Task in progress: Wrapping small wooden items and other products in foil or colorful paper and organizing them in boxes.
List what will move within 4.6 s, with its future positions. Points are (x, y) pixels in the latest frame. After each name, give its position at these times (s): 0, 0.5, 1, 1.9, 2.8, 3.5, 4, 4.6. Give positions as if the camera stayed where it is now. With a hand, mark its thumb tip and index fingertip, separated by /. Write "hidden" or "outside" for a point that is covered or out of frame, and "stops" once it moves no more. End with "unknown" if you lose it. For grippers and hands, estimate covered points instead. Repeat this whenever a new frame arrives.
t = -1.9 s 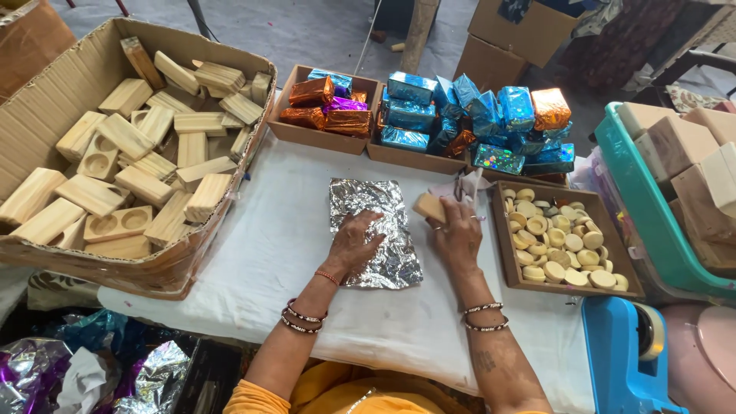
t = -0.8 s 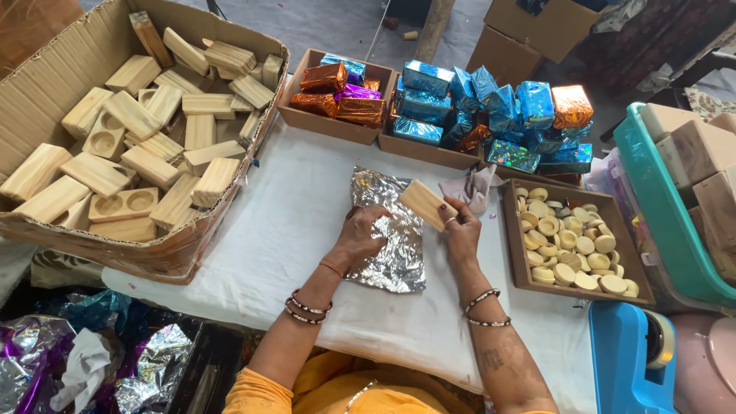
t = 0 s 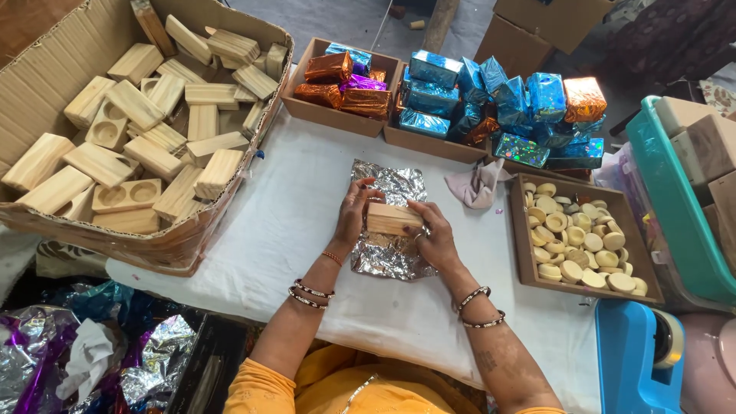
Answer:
small rectangular wooden block: (393, 220) (393, 231) (390, 236) (390, 233) (387, 223) (389, 222) stops
silver and orange foil sheet: (390, 219) (390, 219) (390, 219) (390, 219) (389, 206) (394, 203) stops
left hand: (366, 186)/(374, 180) (379, 200)/(383, 192) (380, 204)/(383, 192) (390, 216)/(391, 203) (384, 277)/(383, 250) (382, 230)/(378, 228) (383, 235)/(379, 207) (364, 229)/(364, 207)
right hand: (406, 227)/(409, 201) (402, 243)/(404, 218) (396, 251)/(399, 227) (400, 251)/(391, 218) (402, 240)/(390, 211) (403, 240)/(402, 219) (406, 234)/(403, 220) (420, 223)/(416, 210)

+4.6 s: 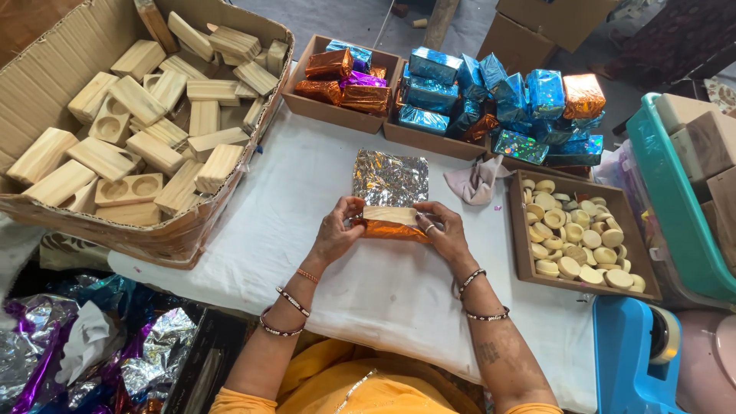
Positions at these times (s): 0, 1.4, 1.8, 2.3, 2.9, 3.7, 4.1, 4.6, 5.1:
left hand: (362, 225)/(362, 203) (375, 228)/(372, 224) (368, 233)/(362, 220) (395, 237)/(388, 229) (385, 241)/(387, 218) (378, 239)/(387, 204) (382, 226)/(378, 197) stops
right hand: (418, 220)/(414, 207) (403, 231)/(403, 215) (407, 221)/(408, 220) (409, 221)/(410, 219) (424, 215)/(426, 206) (399, 237)/(399, 208) (405, 224)/(410, 202) (428, 210)/(428, 191) (446, 206)/(448, 194)

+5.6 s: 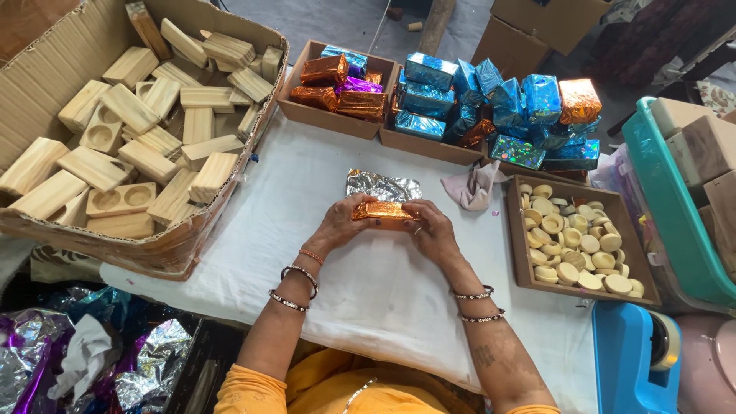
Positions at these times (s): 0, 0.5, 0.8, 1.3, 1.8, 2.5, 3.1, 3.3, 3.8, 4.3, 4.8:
silver and orange foil sheet: (384, 201) (387, 210) (386, 213) (387, 214) (387, 213) (386, 213) (384, 217) (385, 217) (385, 214) (379, 214) (378, 214)
left hand: (380, 223)/(375, 201) (378, 215)/(373, 204) (377, 211)/(373, 206) (376, 208)/(371, 207) (374, 207)/(368, 206) (380, 234)/(377, 210) (376, 213)/(375, 209) (375, 210)/(373, 209) (376, 210)/(368, 202) (348, 207)/(344, 203) (363, 228)/(352, 187)
right hand: (406, 221)/(404, 206) (407, 217)/(404, 206) (407, 214)/(402, 206) (408, 209)/(405, 204) (411, 206)/(407, 203) (399, 230)/(400, 207) (401, 216)/(400, 206) stops

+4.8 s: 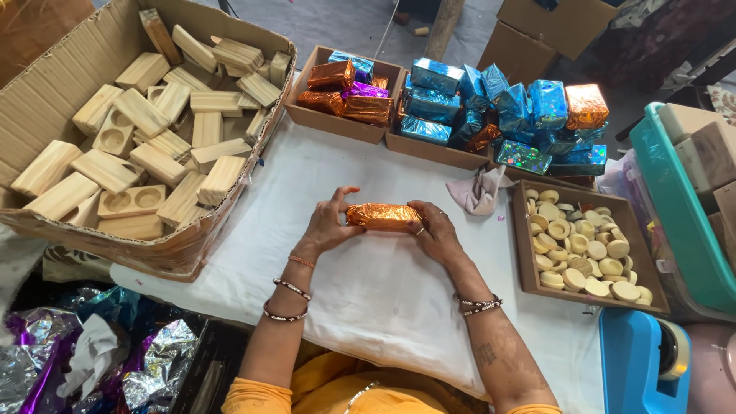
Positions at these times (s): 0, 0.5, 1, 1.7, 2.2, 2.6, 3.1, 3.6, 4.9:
silver and orange foil sheet: (383, 216) (384, 216) (391, 220) (394, 221) (393, 220) (394, 227) (393, 218) stops
left hand: (367, 230)/(357, 189) (360, 202)/(341, 176) (383, 221)/(383, 209) (382, 212)/(382, 207) (381, 235)/(384, 209) (382, 221)/(383, 214) (383, 217)/(385, 207) (383, 224)/(384, 212) (380, 223)/(383, 221)
right hand: (409, 219)/(412, 203) (408, 220)/(412, 203) (410, 217)/(412, 203) (418, 209)/(412, 202) (406, 233)/(409, 208) (409, 226)/(410, 214) (416, 211)/(412, 206) (399, 227)/(402, 209) (407, 228)/(405, 220)

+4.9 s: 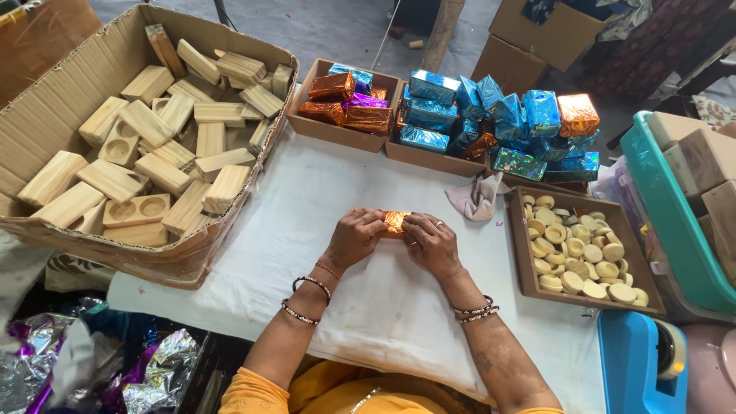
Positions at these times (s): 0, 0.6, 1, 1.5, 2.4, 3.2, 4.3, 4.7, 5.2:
left hand: (380, 229)/(384, 227) (388, 233)/(383, 229) (389, 231)/(390, 209) (390, 230)/(389, 210) (394, 229)/(395, 209) (394, 231)/(394, 213) (394, 225)/(394, 225) (394, 224)/(396, 221) (367, 217)/(365, 209)
right hand: (408, 234)/(405, 226) (410, 237)/(406, 229) (411, 238)/(405, 229) (460, 270)/(460, 259) (415, 244)/(413, 219) (413, 227)/(412, 223) (408, 242)/(406, 227) (407, 235)/(401, 214) (408, 230)/(402, 215)

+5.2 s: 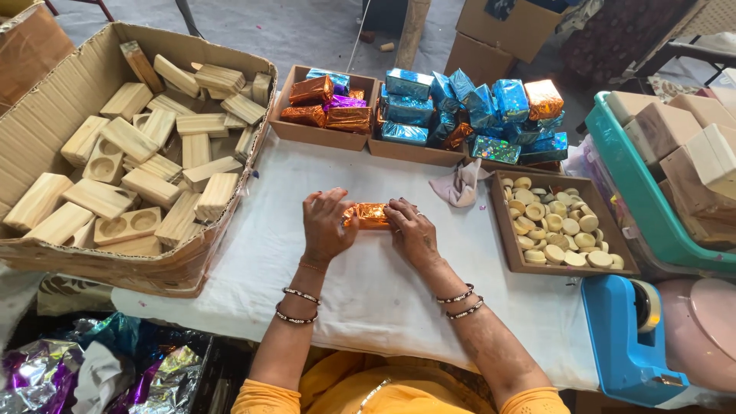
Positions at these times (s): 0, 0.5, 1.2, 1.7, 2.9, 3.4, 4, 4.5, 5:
silver and orange foil sheet: (369, 215) (366, 213) (383, 214) stops
small piece of clear tape: hidden hidden hidden hidden (658, 395) (547, 326) (425, 251) (385, 218) (383, 219)
left hand: (353, 213)/(351, 205) (371, 219)/(372, 213) (374, 216)/(373, 214) (373, 216)/(371, 213) (371, 216)/(369, 213) (369, 218)/(369, 211) (374, 222)/(376, 214) stops
right hand: (393, 222)/(386, 208) (389, 223)/(382, 207) (634, 357)/(696, 328) (664, 354)/(653, 356) (663, 393)/(657, 400) outside/(639, 410) (425, 254)/(421, 258) (388, 218)/(388, 228) (384, 221)/(387, 233)

